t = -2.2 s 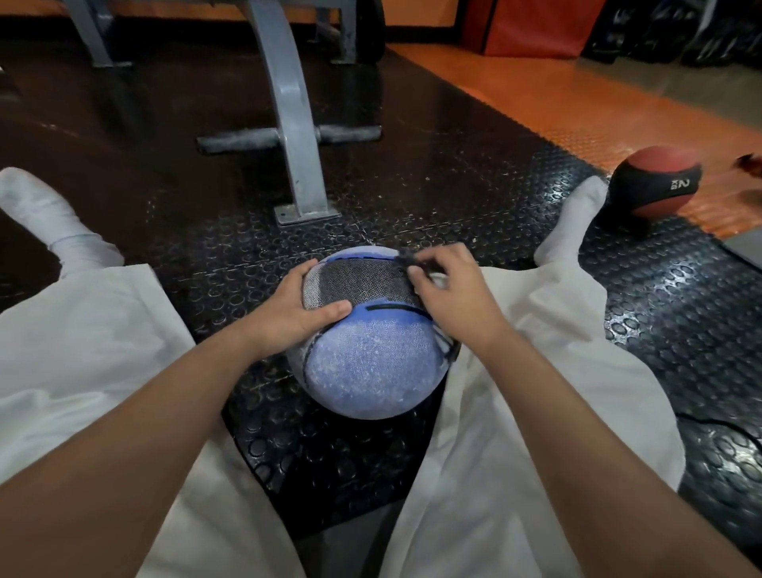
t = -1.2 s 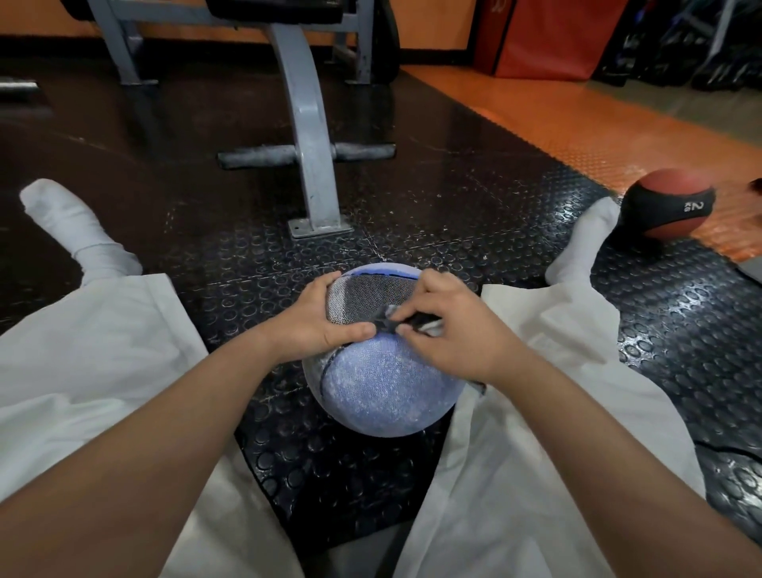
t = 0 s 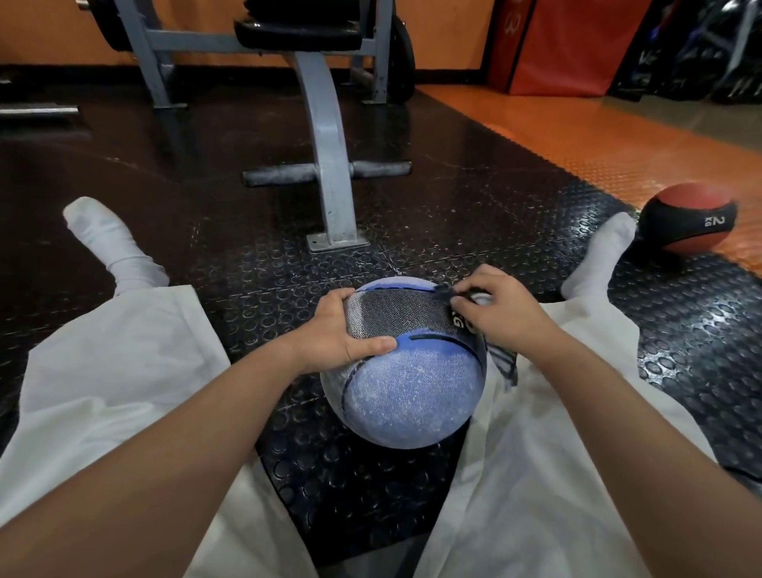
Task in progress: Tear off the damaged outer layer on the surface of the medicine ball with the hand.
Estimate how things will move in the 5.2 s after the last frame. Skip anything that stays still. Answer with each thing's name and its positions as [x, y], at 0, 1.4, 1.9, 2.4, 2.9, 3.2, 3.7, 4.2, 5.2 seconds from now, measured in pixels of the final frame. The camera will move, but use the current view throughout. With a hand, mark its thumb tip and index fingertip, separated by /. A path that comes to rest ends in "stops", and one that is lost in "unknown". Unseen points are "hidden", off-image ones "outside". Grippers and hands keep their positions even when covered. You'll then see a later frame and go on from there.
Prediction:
blue and grey medicine ball: [404, 362] [410, 367] [407, 366] [411, 365] [401, 361] [411, 360] [412, 362] [415, 354] [356, 346]
black and white striped rag: [476, 307] [383, 279] [377, 281] [390, 311] [410, 327] [434, 285] [467, 286] [477, 336] [436, 376]
left hand: [397, 346]/[354, 289] [415, 347]/[364, 287] [410, 371]/[356, 287] [405, 372]/[364, 285] [392, 367]/[358, 287] [404, 371]/[368, 286] [408, 369]/[367, 289] [339, 346]/[359, 359] [288, 295]/[324, 305]
right hand: [448, 296]/[447, 293] [373, 279]/[374, 277] [371, 280]/[369, 279] [383, 306]/[374, 305] [401, 326]/[390, 321] [411, 287]/[404, 283] [447, 279]/[442, 274] [427, 284]/[459, 282] [418, 307]/[418, 315]

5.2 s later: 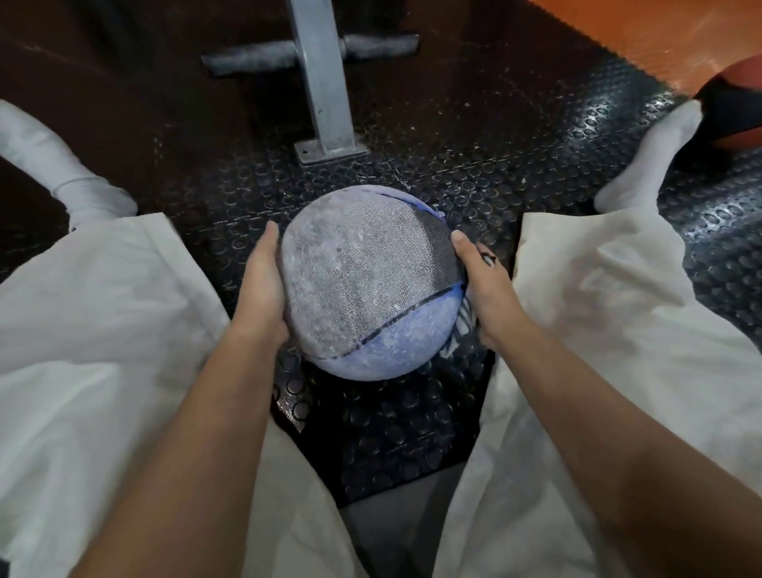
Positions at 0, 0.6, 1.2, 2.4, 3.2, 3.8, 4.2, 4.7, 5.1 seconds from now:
blue and grey medicine ball: [371, 282] [384, 281] [393, 285] [379, 284] [374, 282] [370, 280] [373, 280] stops
black and white striped rag: [464, 312] [469, 326] [490, 246] [430, 275] [419, 233] [410, 258] [411, 278] [415, 222] [424, 214]
left hand: [283, 224]/[330, 235] [362, 169]/[346, 199] [439, 187]/[417, 187] [396, 176]/[395, 186] [382, 176]/[384, 187] [366, 169]/[364, 182] [375, 166]/[373, 188] [378, 173]/[376, 197] [372, 171]/[372, 186]
right hand: [445, 234]/[442, 241] [474, 247]/[458, 256] [466, 226]/[466, 217] [412, 262]/[417, 263] [408, 222]/[413, 226] [402, 251]/[413, 251] [407, 269]/[418, 274] [401, 211]/[408, 213] [398, 194]/[398, 195]

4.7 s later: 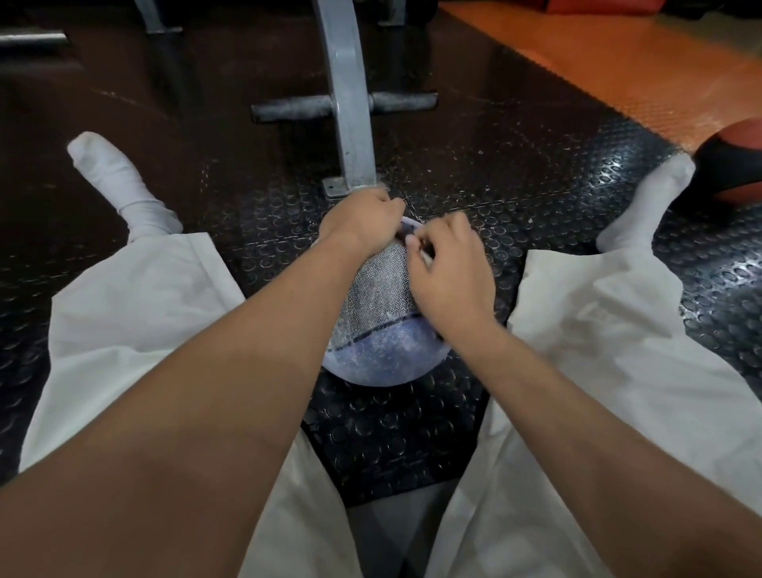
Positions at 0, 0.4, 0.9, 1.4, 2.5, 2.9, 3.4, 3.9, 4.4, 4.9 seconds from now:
black and white striped rag: [423, 244] [431, 238] [410, 301] [413, 333] [420, 252] [432, 237] [436, 278] [442, 264] [404, 229] [410, 224]
left hand: [394, 203]/[391, 224] [389, 202]/[389, 215] [371, 205]/[382, 208] [369, 208]/[383, 206] [373, 207]/[396, 214] [373, 209]/[393, 211] [377, 209]/[399, 213] [374, 209]/[395, 215] [366, 205]/[378, 210] [384, 212]/[388, 230]
right hand: [411, 235]/[417, 237] [409, 220]/[409, 222] [405, 297]/[409, 290] [400, 326]/[399, 316] [397, 243]/[402, 252] [399, 226]/[406, 239] [414, 268]/[418, 277] [426, 259]/[423, 258] [390, 226]/[387, 220] [394, 218]/[389, 216]

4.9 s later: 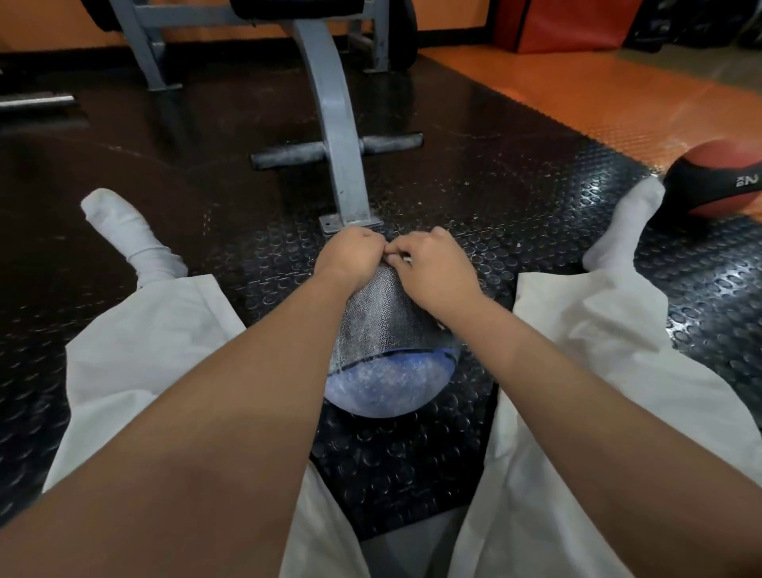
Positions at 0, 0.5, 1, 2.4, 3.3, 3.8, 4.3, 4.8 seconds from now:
blue and grey medicine ball: [383, 335] [379, 332] [385, 336] [380, 330] [386, 332] [380, 326] [378, 321] [376, 320]
black and white striped rag: [405, 259] [391, 251] [399, 252] [397, 285] [414, 277] [403, 296] [416, 319] [401, 315]
left hand: [380, 249]/[384, 264] [367, 244]/[377, 257] [373, 247]/[380, 261] [361, 245]/[368, 259] [381, 245]/[389, 249] [372, 240]/[380, 242] [364, 238]/[372, 244] [361, 236]/[369, 243]
right hand: [389, 254]/[384, 252] [379, 243]/[376, 242] [389, 246]/[380, 243] [391, 275]/[380, 269] [398, 267]/[389, 264] [392, 286]/[384, 285] [400, 315]/[393, 307] [394, 314]/[385, 306]

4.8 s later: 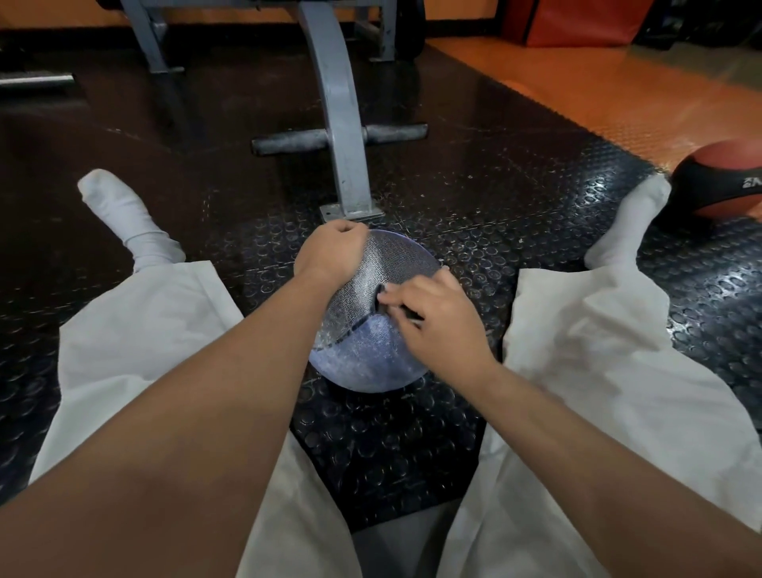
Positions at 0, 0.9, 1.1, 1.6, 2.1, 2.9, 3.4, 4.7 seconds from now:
blue and grey medicine ball: [374, 311] [376, 308] [378, 311] [378, 317] [379, 323] [387, 325] stops
black and white striped rag: [400, 306] [393, 292] [394, 284] [398, 302] [410, 299] [425, 289] [401, 255] [393, 242]
left hand: [362, 225]/[370, 232] [361, 223]/[368, 231] [370, 228]/[377, 236] [369, 227]/[378, 235] [372, 232]/[387, 237] [371, 239]/[391, 240] [369, 242]/[385, 242] [367, 241]/[379, 241]
right hand: [392, 304]/[384, 296] [382, 290]/[374, 280] [381, 281]/[376, 277] [386, 299]/[380, 295] [395, 295]/[387, 289] [405, 246]/[394, 242] [409, 249]/[386, 242] [403, 239]/[392, 233]

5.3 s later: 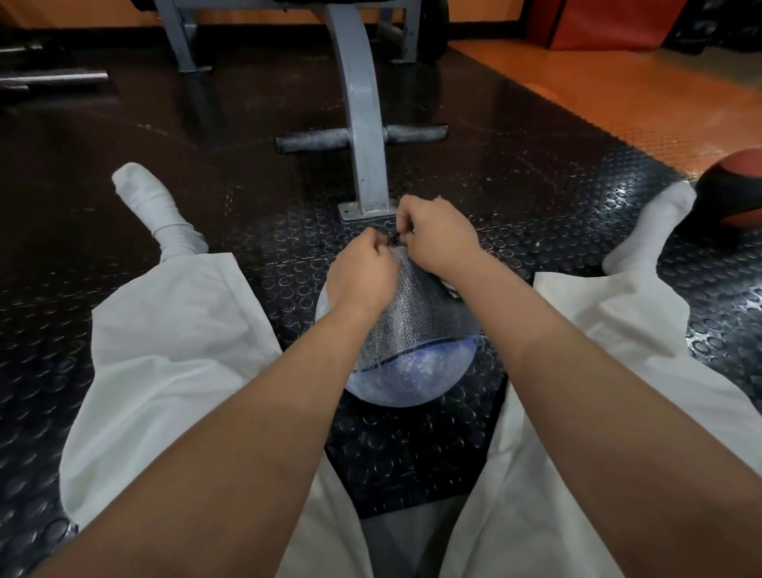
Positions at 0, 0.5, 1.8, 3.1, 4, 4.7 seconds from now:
blue and grey medicine ball: [398, 325] [403, 329] [403, 323] [399, 317] [398, 304] [389, 303]
black and white striped rag: [400, 238] [398, 242] [417, 241] [418, 265] [414, 252] [396, 292]
left hand: [377, 242]/[389, 242] [386, 243]/[384, 227] [386, 236]/[388, 224] [377, 234]/[378, 220] [364, 226]/[364, 223] [350, 233]/[364, 227]
right hand: [412, 234]/[398, 230] [405, 236]/[395, 231] [424, 240]/[422, 235] [429, 267]/[417, 267] [430, 255]/[417, 256] [425, 299]/[410, 300]

